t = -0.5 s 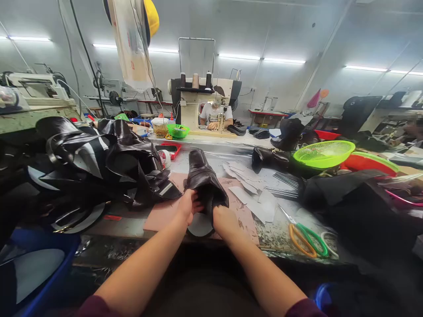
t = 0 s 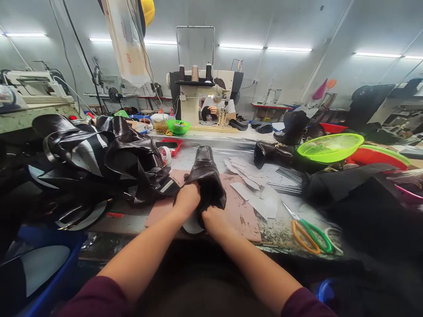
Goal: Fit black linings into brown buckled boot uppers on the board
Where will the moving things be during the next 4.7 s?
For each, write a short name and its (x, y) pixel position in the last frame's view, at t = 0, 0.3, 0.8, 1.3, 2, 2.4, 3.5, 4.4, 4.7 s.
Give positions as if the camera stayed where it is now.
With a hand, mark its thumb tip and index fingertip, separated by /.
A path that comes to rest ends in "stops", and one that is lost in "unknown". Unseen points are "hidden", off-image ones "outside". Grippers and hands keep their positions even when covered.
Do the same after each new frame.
brown buckled boot upper with black lining: (205, 183) (208, 183) (199, 177) (217, 180) (208, 188) (208, 190) (216, 188) (214, 187) (213, 186)
right hand: (207, 221)/(204, 219) (206, 217)/(203, 217) (211, 207)/(203, 191) (224, 197)/(220, 189) (214, 213)/(210, 201) (218, 213)/(214, 208) (226, 221)/(226, 220) (222, 213)/(230, 217) (224, 218)/(231, 220)

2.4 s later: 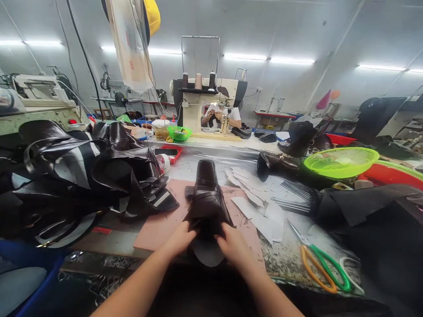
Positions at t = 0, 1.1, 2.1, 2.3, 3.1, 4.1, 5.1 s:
brown buckled boot upper with black lining: (207, 205) (216, 202) (213, 202) (213, 200) (202, 207) (204, 203) (202, 202)
left hand: (199, 230)/(200, 230) (207, 248)/(200, 252) (189, 261)/(200, 258) (204, 262)/(214, 245) unknown
right hand: (217, 234)/(213, 226) (226, 243)/(226, 241) (221, 233)/(231, 240) (224, 239)/(231, 243) (212, 231)/(204, 220) (213, 234)/(203, 228) (206, 225)/(197, 215)

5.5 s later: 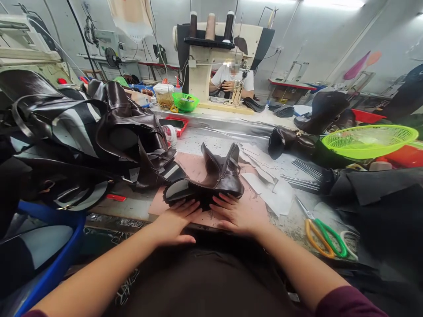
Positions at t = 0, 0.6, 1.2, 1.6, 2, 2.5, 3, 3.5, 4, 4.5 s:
brown buckled boot upper with black lining: (211, 180) (230, 175) (221, 183) (228, 176) (238, 191) (233, 185) (229, 179) (230, 177) stops
left hand: (193, 241)/(200, 212) (203, 196)/(203, 195) (219, 222)/(224, 209) (232, 205)/(237, 195) (238, 242)/(239, 215) (226, 223)/(227, 204) (221, 189)/(217, 188) (218, 193)/(215, 195) (218, 196)/(216, 196) (228, 233)/(232, 208)
right hand: (218, 225)/(211, 206) (204, 182)/(212, 158) (225, 187)/(215, 184) (233, 176)/(222, 174) (236, 205)/(230, 196) (235, 224)/(231, 202) (236, 215)/(224, 204) (242, 215)/(227, 205) (239, 219)/(227, 211) (247, 203)/(243, 204)

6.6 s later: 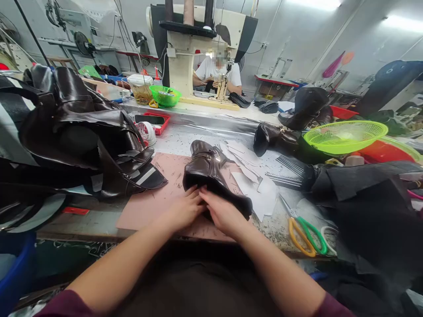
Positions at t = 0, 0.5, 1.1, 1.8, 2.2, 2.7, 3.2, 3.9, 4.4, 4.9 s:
brown buckled boot upper with black lining: (210, 174) (212, 175) (210, 177) (203, 182) (203, 184) (200, 181) (203, 181) (204, 184) (202, 183) (202, 174)
left hand: (197, 210)/(208, 206) (188, 207)/(198, 199) (205, 197)/(206, 192) (196, 205)/(209, 196) (197, 215)/(201, 204) (198, 217)/(195, 195) (197, 214)/(199, 199) (202, 227)/(206, 210) (198, 224)/(201, 222) (197, 193)/(198, 189)
right hand: (213, 207)/(202, 197) (210, 211)/(197, 201) (221, 200)/(226, 179) (223, 197)/(220, 195) (212, 210)/(204, 209) (212, 204)/(207, 200) (210, 200)/(201, 196) (213, 213)/(206, 210) (214, 204)/(207, 197) (200, 169)/(198, 165)

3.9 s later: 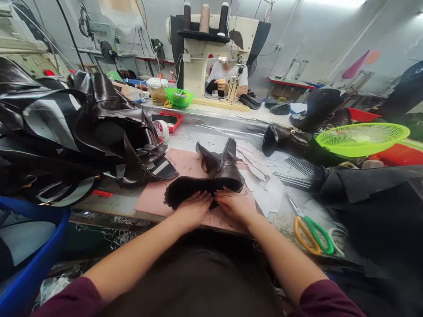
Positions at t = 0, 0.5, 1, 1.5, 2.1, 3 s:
brown buckled boot upper with black lining: (211, 176) (210, 174) (210, 167) (210, 169) (210, 176) (213, 192)
left hand: (208, 214)/(212, 199) (205, 209)/(207, 208) (205, 184)/(205, 182) (208, 196)/(205, 187) (187, 188)/(187, 180) (192, 218)/(202, 211)
right hand: (219, 203)/(212, 200) (220, 193)/(214, 188) (208, 162)/(207, 160) (204, 164)/(205, 160) (208, 199)/(205, 190) (252, 190)/(247, 178)

